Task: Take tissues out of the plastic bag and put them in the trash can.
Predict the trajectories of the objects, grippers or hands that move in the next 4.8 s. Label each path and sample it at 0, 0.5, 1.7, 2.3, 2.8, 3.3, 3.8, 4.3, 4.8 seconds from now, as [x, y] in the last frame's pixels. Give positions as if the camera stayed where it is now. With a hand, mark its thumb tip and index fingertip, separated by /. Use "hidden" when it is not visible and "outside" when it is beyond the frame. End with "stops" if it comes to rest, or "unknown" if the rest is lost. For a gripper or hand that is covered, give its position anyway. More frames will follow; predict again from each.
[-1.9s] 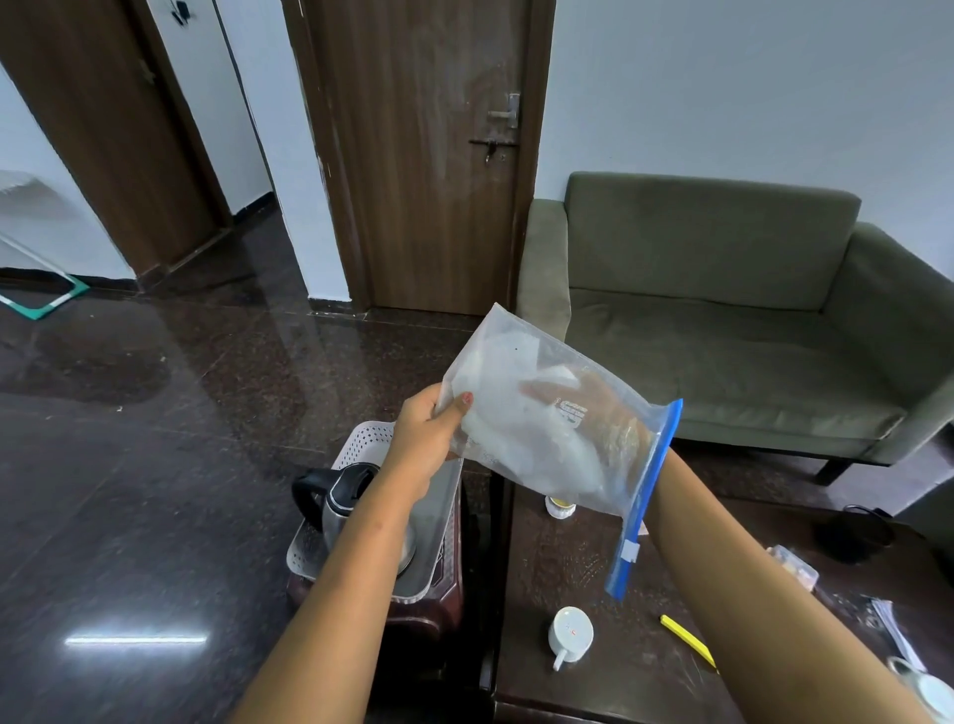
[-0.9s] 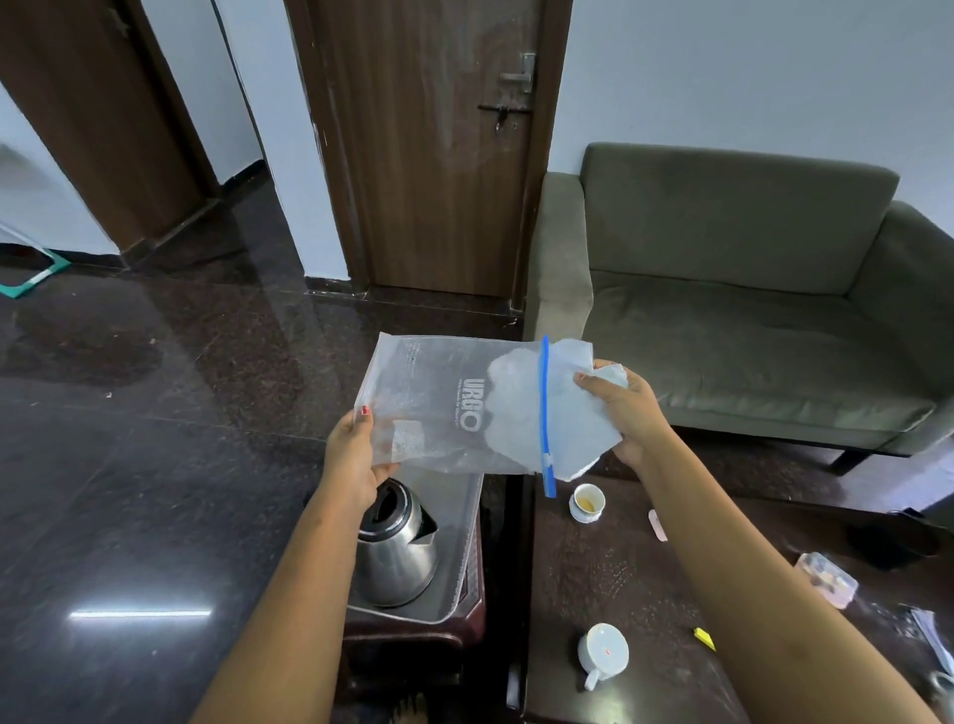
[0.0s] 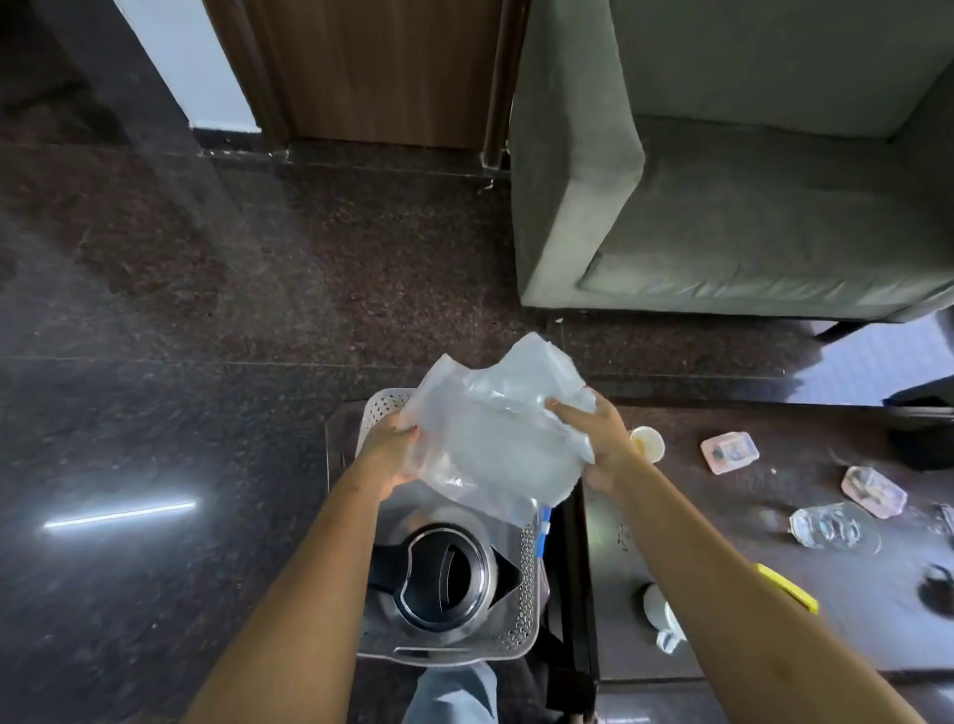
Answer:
clear plastic bag with blue zipper: [470, 455] [444, 413] [465, 449] stops
bunch of white tissues: [514, 418] [452, 455] [667, 457] outside outside outside outside outside outside
left hand: [419, 429]/[433, 422] [405, 454]/[427, 411] [628, 366]/[633, 375] outside outside outside outside outside outside
right hand: [541, 404]/[544, 397] [471, 450]/[478, 433] [682, 428]/[672, 395] outside outside outside outside outside outside

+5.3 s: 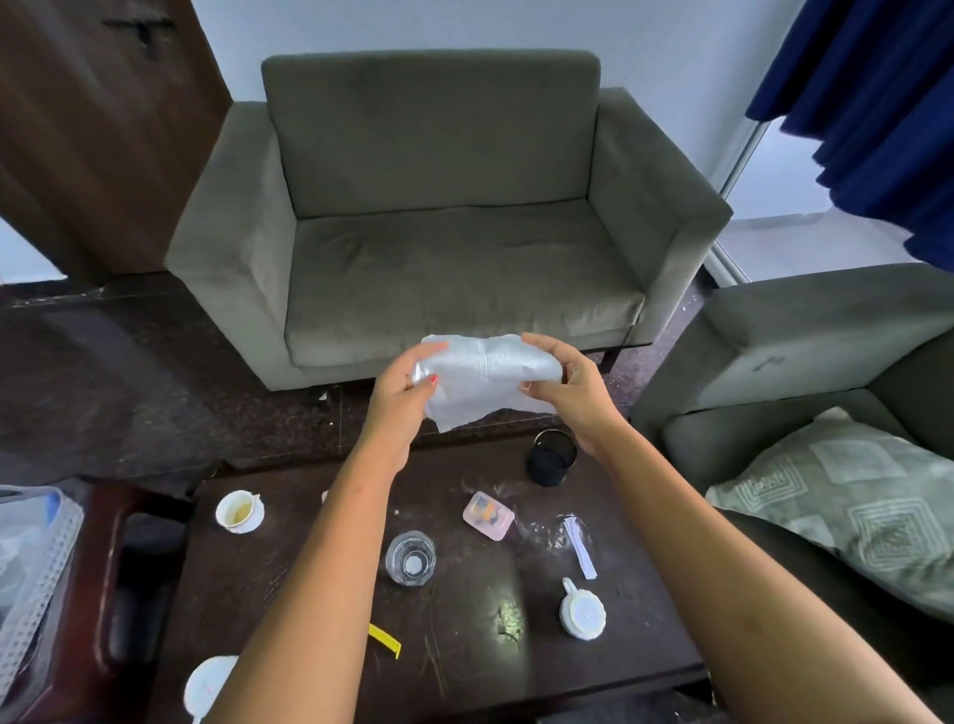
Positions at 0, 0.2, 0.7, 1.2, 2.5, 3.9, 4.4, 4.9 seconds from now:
bunch of white tissues: [484, 378] [483, 383] [525, 403] [561, 407] [549, 442] stops
left hand: [431, 380]/[449, 341] [441, 391]/[456, 359] [498, 439]/[493, 386] [551, 399]/[553, 389] [534, 455]/[546, 423] [555, 473]/[539, 419] [514, 493]/[497, 438] [439, 548]/[422, 506]
right hand: [521, 389]/[519, 339] [524, 386]/[522, 349] [572, 401]/[555, 376] [567, 421]/[592, 356] [575, 457]/[569, 431] [571, 466]/[562, 464] [568, 455]/[563, 431] [483, 507]/[475, 479]

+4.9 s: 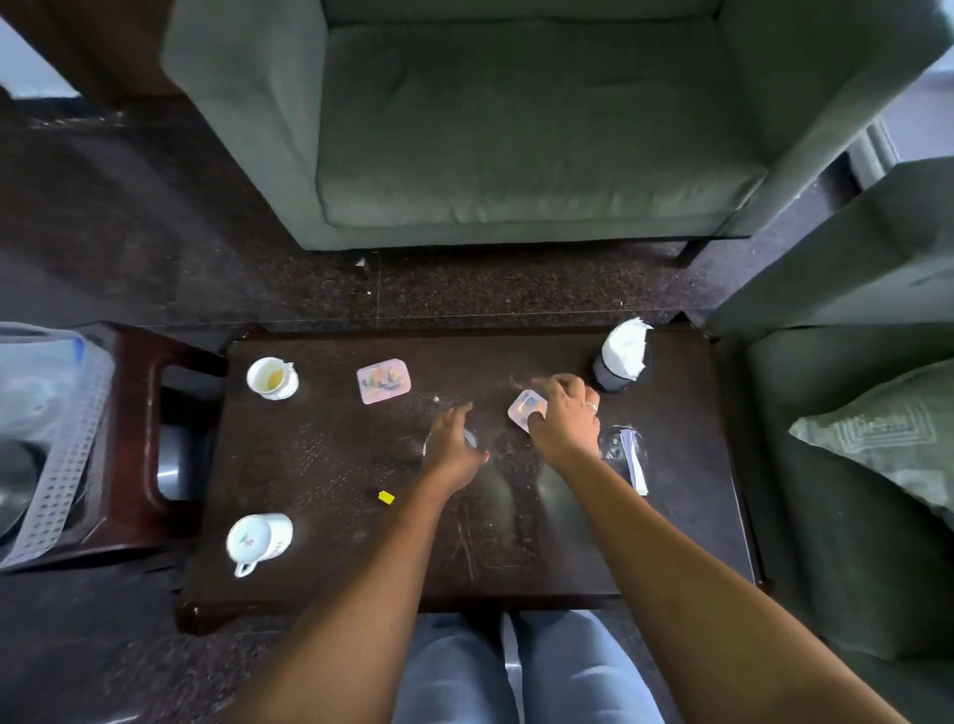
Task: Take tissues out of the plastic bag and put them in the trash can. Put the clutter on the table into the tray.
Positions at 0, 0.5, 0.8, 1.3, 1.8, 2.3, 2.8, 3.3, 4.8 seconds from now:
yellow bag clip: [386, 497] [386, 497] [386, 497] [386, 497] [386, 497] [386, 497] [386, 497] [403, 514] [47, 494]
pale lavender bag clips: [634, 461] [634, 461] [634, 461] [634, 461] [630, 446] [612, 420] [480, 461] [370, 549] [25, 525]
left hand: [485, 452]/[469, 403] [417, 546]/[412, 505] [460, 655]/[465, 620] [505, 538]/[508, 513] [537, 516]/[545, 503] [541, 499]/[547, 485] [481, 484]/[486, 469] [383, 583]/[380, 564] [59, 555]/[38, 527]
right hand: [541, 416]/[533, 382] [468, 517]/[454, 491] [506, 610]/[501, 569] [585, 523]/[572, 504] [612, 478]/[611, 459] [600, 442]/[609, 433] [487, 492]/[477, 467] [428, 539]/[420, 526] [46, 551]/[24, 565]

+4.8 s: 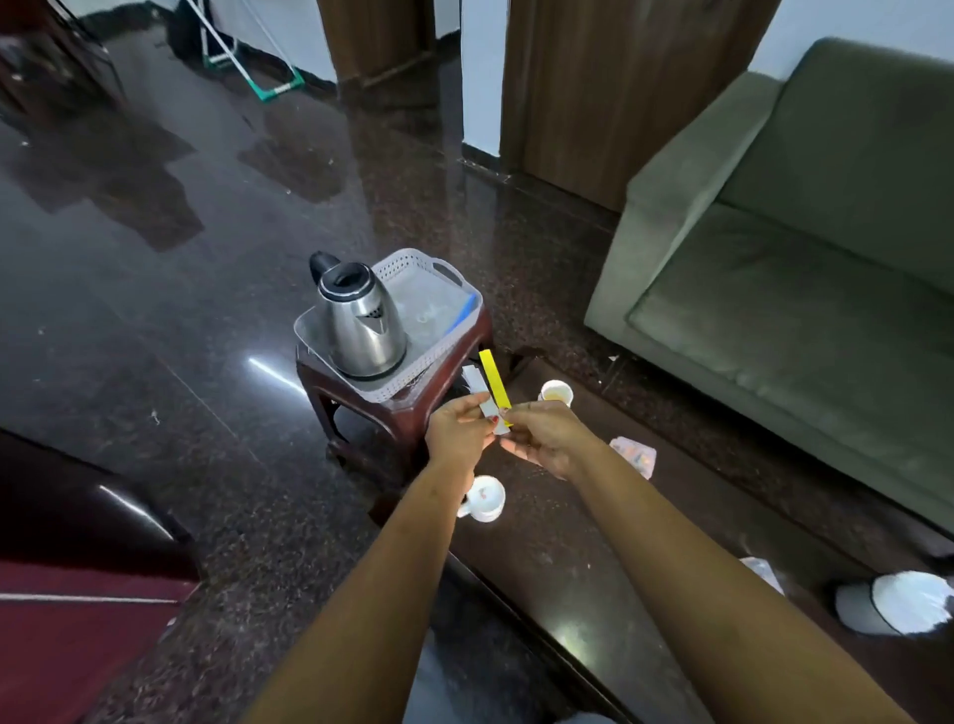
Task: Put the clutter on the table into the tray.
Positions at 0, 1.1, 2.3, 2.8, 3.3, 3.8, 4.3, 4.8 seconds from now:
yellow bag clip: [495, 382] [457, 291] [458, 316] [469, 329] [467, 327] [469, 325] [433, 327] [453, 316]
pale lavender bag clips: [480, 391] [466, 318] [450, 341] [471, 348] [470, 346] [463, 352] [455, 358] [448, 364]
left hand: [498, 421]/[492, 398] [422, 281]/[426, 275] [425, 302]/[451, 310] [423, 308]/[459, 303] [424, 310]/[469, 300] [419, 316]/[459, 318] [434, 300]/[443, 307] [454, 430]/[476, 439]
right hand: [500, 415]/[497, 415] [457, 305]/[454, 299] [439, 316]/[453, 325] [447, 329]/[458, 336] [446, 327]/[466, 331] [451, 327]/[479, 306] [450, 313]/[468, 314] [479, 462]/[507, 470]

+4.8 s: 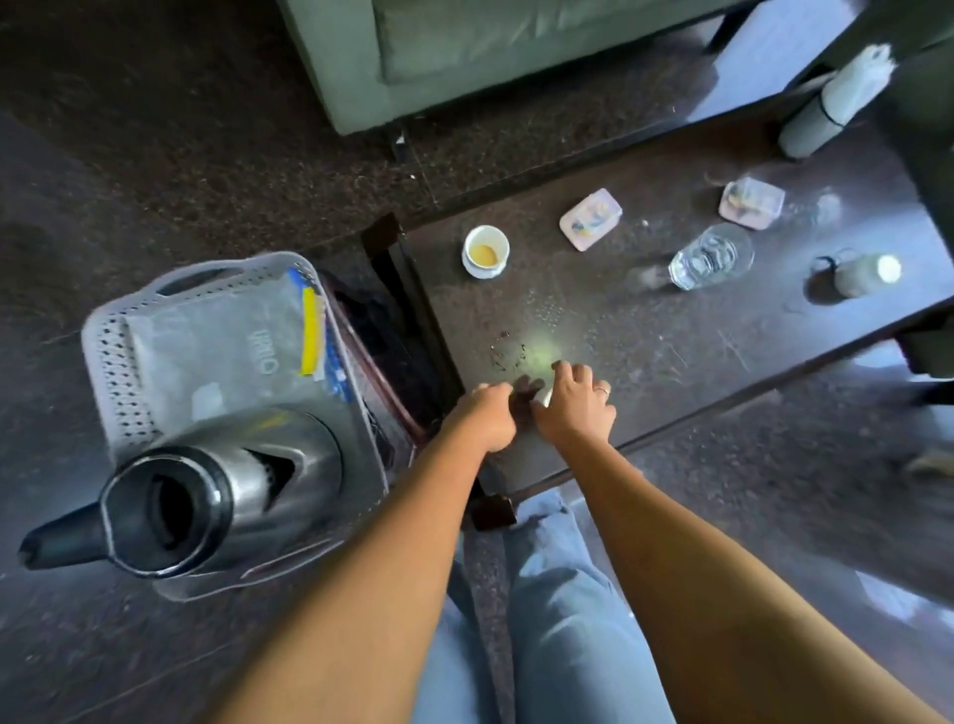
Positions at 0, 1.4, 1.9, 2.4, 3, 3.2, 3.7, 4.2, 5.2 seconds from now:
white mug with red base mark: [546, 396] [178, 355] [170, 397] [162, 394] stops
white cup with tea: [484, 252] [484, 252] [484, 252] [484, 252] [484, 252] [484, 252] [478, 258] [195, 282] [223, 372]
left hand: [495, 416]/[506, 388] [125, 441]/[140, 388] [132, 445]/[129, 395] [111, 424]/[125, 385] [355, 276]/[358, 251] [423, 294]/[420, 275] [398, 280]/[405, 264] [136, 342]/[154, 317] [171, 403]/[193, 364]
right hand: [535, 400]/[557, 372] [173, 383]/[162, 319] [107, 401]/[169, 341] [159, 377]/[181, 366] [457, 248]/[466, 226] [491, 280]/[500, 227] [482, 272]/[482, 233] [201, 317]/[163, 246] [235, 398]/[202, 346]

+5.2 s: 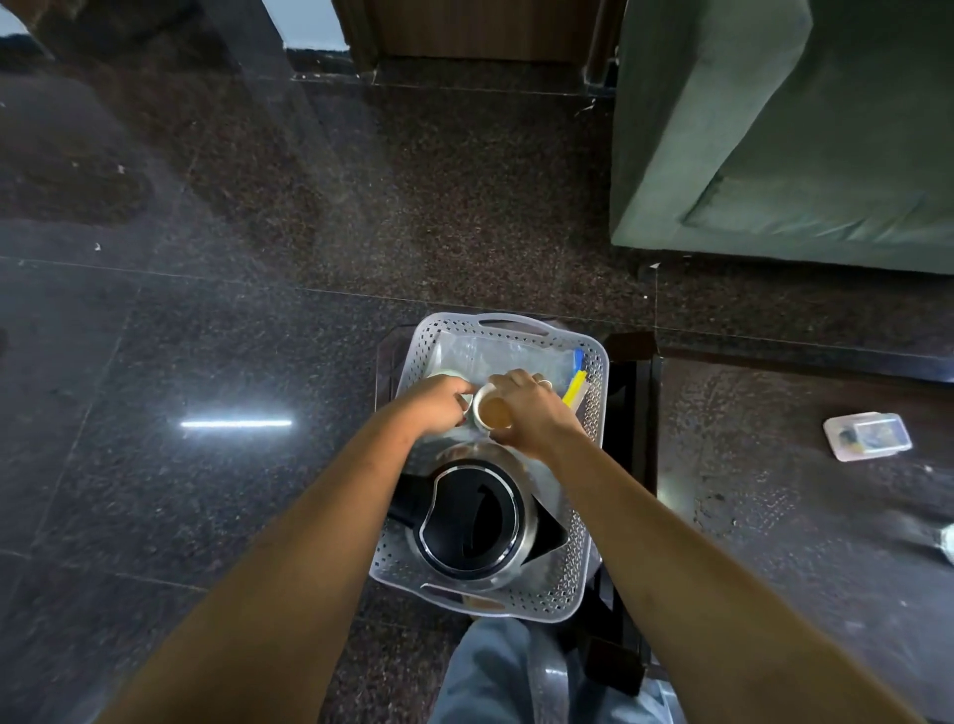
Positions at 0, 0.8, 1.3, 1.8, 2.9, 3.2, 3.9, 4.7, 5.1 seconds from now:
white ribbed cup: hidden outside outside outside [805, 366] [589, 383] [558, 391] [471, 332] [471, 342]
left hand: [456, 414]/[477, 389] [844, 474]/[845, 451] outside outside [745, 374]/[767, 346] [502, 376]/[535, 350] [566, 432]/[553, 366] [485, 364]/[462, 318] [455, 374]/[474, 317]
right hand: [496, 434]/[492, 379] [885, 480]/[886, 452] outside outside [825, 410]/[845, 325] [626, 419]/[592, 346] [586, 408]/[546, 349] [557, 381]/[530, 344] [488, 365]/[479, 314]

